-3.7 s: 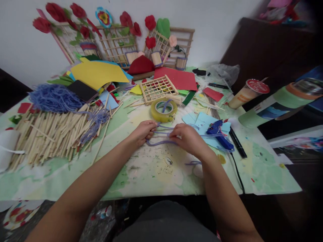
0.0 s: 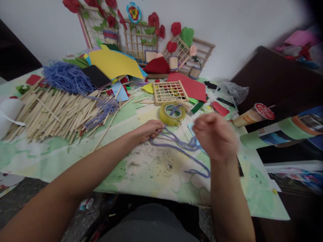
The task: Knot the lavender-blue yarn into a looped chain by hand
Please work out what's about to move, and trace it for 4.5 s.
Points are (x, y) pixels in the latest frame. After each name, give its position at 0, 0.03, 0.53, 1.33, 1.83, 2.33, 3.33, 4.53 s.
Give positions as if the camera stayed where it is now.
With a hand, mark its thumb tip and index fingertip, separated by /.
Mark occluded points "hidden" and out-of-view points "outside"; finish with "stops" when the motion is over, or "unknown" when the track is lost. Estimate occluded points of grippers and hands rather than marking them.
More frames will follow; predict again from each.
lavender-blue yarn strands: (169, 138) (169, 138) (164, 131) (172, 136) (164, 129) (165, 131) (172, 141) (170, 135)
left hand: (166, 126)/(161, 128) (166, 126)/(161, 128) (165, 129)/(164, 128) (164, 128)/(162, 127) (165, 128)/(164, 127) (166, 132)/(165, 132) (172, 152)/(171, 156) (130, 99)/(127, 97)
right hand: (199, 121)/(187, 120) (199, 121)/(187, 120) (166, 128)/(165, 131) (232, 120)/(232, 111) (167, 128)/(167, 134) (165, 129)/(169, 135) (170, 125)/(173, 131) (170, 125)/(173, 131)

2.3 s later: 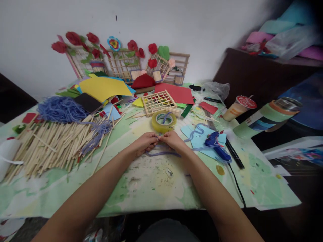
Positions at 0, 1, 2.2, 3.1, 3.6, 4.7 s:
lavender-blue yarn strands: (159, 140) (167, 148) (164, 143) (162, 147) (161, 145) (165, 144)
left hand: (160, 140)/(159, 140) (165, 159)/(165, 163) (120, 117)/(118, 116) (163, 142)/(159, 146) (161, 142)/(160, 141) (161, 145)/(160, 139)
right hand: (159, 138)/(164, 143) (163, 133)/(167, 138) (163, 133)/(167, 138) (162, 144)/(164, 145) (158, 151)/(163, 155) unknown

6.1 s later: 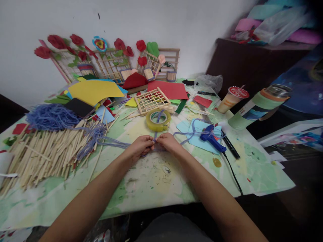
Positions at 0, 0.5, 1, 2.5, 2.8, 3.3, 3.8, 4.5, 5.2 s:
lavender-blue yarn strands: (155, 142) (156, 143) (157, 145) (156, 146) (156, 146) (158, 143) (155, 143) (156, 143) (163, 149)
left hand: (156, 143)/(155, 142) (165, 156)/(164, 161) (158, 137)/(157, 137) (158, 141)/(156, 138) (158, 139)/(155, 139) (155, 142)/(153, 137) (155, 141)/(155, 138) (156, 144)/(156, 144) (159, 161)/(160, 157)
right hand: (156, 140)/(159, 145) (157, 139)/(159, 143) (158, 139)/(162, 142) (158, 152)/(159, 156) (157, 150)/(160, 152) (216, 104)/(216, 112) (158, 137)/(155, 137) (157, 141)/(160, 145) (157, 134)/(161, 138)

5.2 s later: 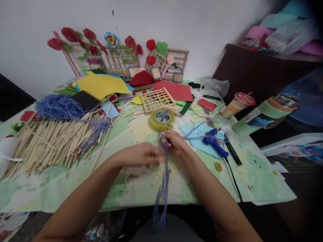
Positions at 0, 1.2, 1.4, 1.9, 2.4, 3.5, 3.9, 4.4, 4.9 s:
lavender-blue yarn strands: (166, 148) (162, 147) (163, 148) (164, 145) (163, 141) (159, 144) (161, 142) (172, 149) (166, 145)
left hand: (162, 159)/(163, 156) (162, 140)/(161, 137) (163, 140)/(162, 139) (159, 142)/(158, 137) (162, 143)/(160, 137) (159, 142)/(160, 143) (164, 143)/(165, 145) (173, 186)/(179, 187) (166, 137)/(165, 137)
right hand: (161, 133)/(164, 137) (164, 148)/(163, 151) (165, 153)/(164, 156) (199, 120)/(203, 125) (172, 131)/(172, 134) (162, 141)/(162, 144) (162, 144)/(162, 143) (167, 138)/(168, 139) (165, 140)/(165, 142)

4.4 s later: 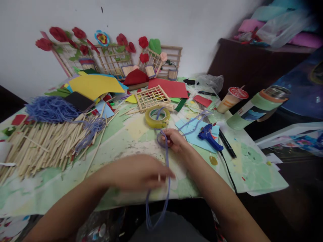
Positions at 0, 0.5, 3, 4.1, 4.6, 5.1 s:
lavender-blue yarn strands: (166, 145) (161, 142) (159, 144) (159, 144) (159, 149) (157, 145)
left hand: (166, 180)/(172, 181) (160, 134)/(159, 134) (107, 135)/(108, 126) (159, 140)/(157, 141) (160, 140)/(158, 141) (160, 142)/(158, 138)
right hand: (162, 135)/(163, 135) (160, 136)/(160, 138) (159, 144)/(159, 140) (160, 143)/(161, 145) (157, 174)/(153, 172) (157, 142)/(156, 135)

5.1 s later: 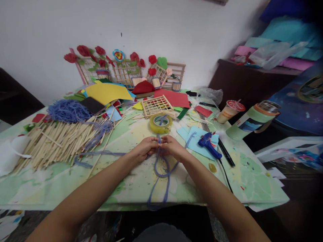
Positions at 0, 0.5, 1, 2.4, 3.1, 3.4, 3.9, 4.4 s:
right hand: (160, 145)/(159, 139) (166, 144)/(162, 142) (164, 146)/(165, 147) (160, 145)/(162, 150) (164, 147)/(166, 150) (161, 159)/(161, 162) (163, 141)/(164, 141) (188, 127)/(187, 124)

